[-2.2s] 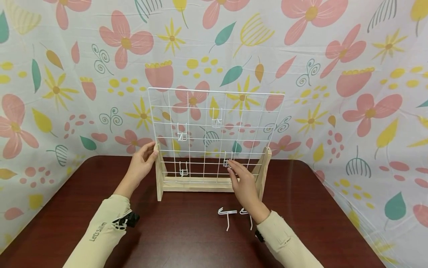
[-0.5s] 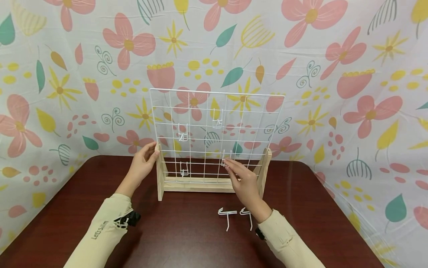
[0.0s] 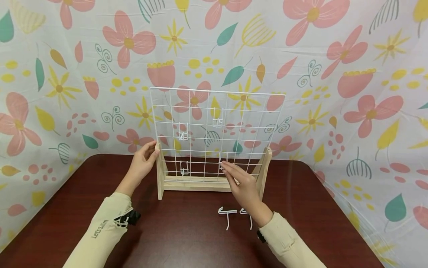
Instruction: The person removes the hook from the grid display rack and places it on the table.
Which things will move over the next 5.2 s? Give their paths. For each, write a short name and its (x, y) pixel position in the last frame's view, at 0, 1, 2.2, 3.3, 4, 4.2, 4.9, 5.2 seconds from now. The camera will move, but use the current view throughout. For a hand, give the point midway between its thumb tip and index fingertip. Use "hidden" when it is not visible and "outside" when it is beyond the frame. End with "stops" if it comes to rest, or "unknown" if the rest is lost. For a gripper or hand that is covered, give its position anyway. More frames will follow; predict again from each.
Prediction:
white metal hook: (223, 164) (214, 176) (208, 194) (205, 206) (204, 210) stops
right hand: (230, 168) (222, 184) (216, 204) (211, 217) (212, 221) (212, 222) (210, 225) (209, 227)

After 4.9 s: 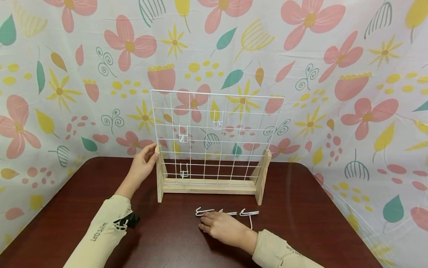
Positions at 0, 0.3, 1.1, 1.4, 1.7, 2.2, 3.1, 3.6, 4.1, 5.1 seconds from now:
right hand: (210, 227) (209, 229) (207, 226) (209, 217) (212, 205) (217, 185) (223, 152) (229, 135) (226, 126) (225, 123)

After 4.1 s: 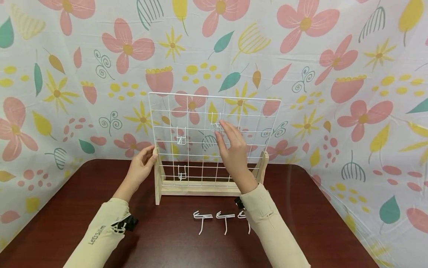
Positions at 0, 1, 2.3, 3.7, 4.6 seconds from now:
white metal hook: (215, 124) (216, 123) (214, 125) (207, 155) (200, 173)
right hand: (224, 127) (222, 125) (220, 132) (213, 163) (206, 182)

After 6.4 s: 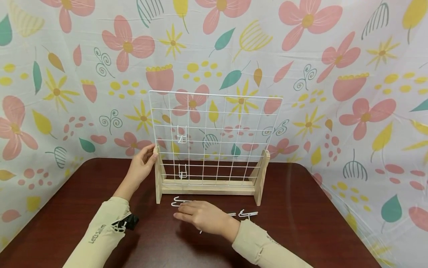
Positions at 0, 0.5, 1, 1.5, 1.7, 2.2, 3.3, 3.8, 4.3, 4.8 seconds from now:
white metal hook: (181, 203) (181, 206) (181, 210) (179, 212) (179, 213) (178, 216) stops
right hand: (191, 215) (187, 218) (188, 222) (185, 226) (186, 227) (185, 231) (181, 203) (188, 183) (188, 178) (186, 177)

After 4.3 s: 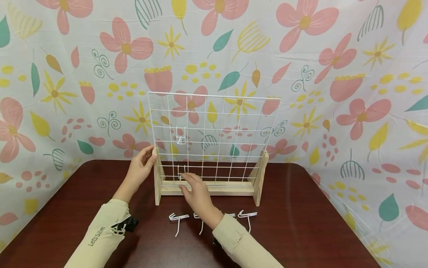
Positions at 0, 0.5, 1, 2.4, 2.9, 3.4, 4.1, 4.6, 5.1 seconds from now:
white metal hook: (181, 174) (181, 174) (180, 173) (182, 170) (185, 172) (191, 176) (199, 185) (213, 191) (226, 198)
right hand: (187, 179) (185, 178) (184, 177) (188, 178) (192, 180) (198, 186) (208, 194) (223, 201) (236, 208)

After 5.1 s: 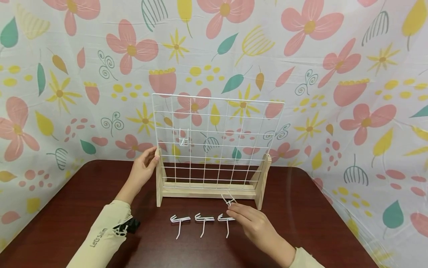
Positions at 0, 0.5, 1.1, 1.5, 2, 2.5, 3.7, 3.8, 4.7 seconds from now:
white metal hook: (229, 201) (238, 208) (241, 219) (242, 226) (241, 228) (240, 229) hidden hidden (242, 231)
right hand: (239, 212) (250, 221) (254, 234) (252, 240) (250, 247) (246, 253) (232, 230) (230, 226) (226, 188)

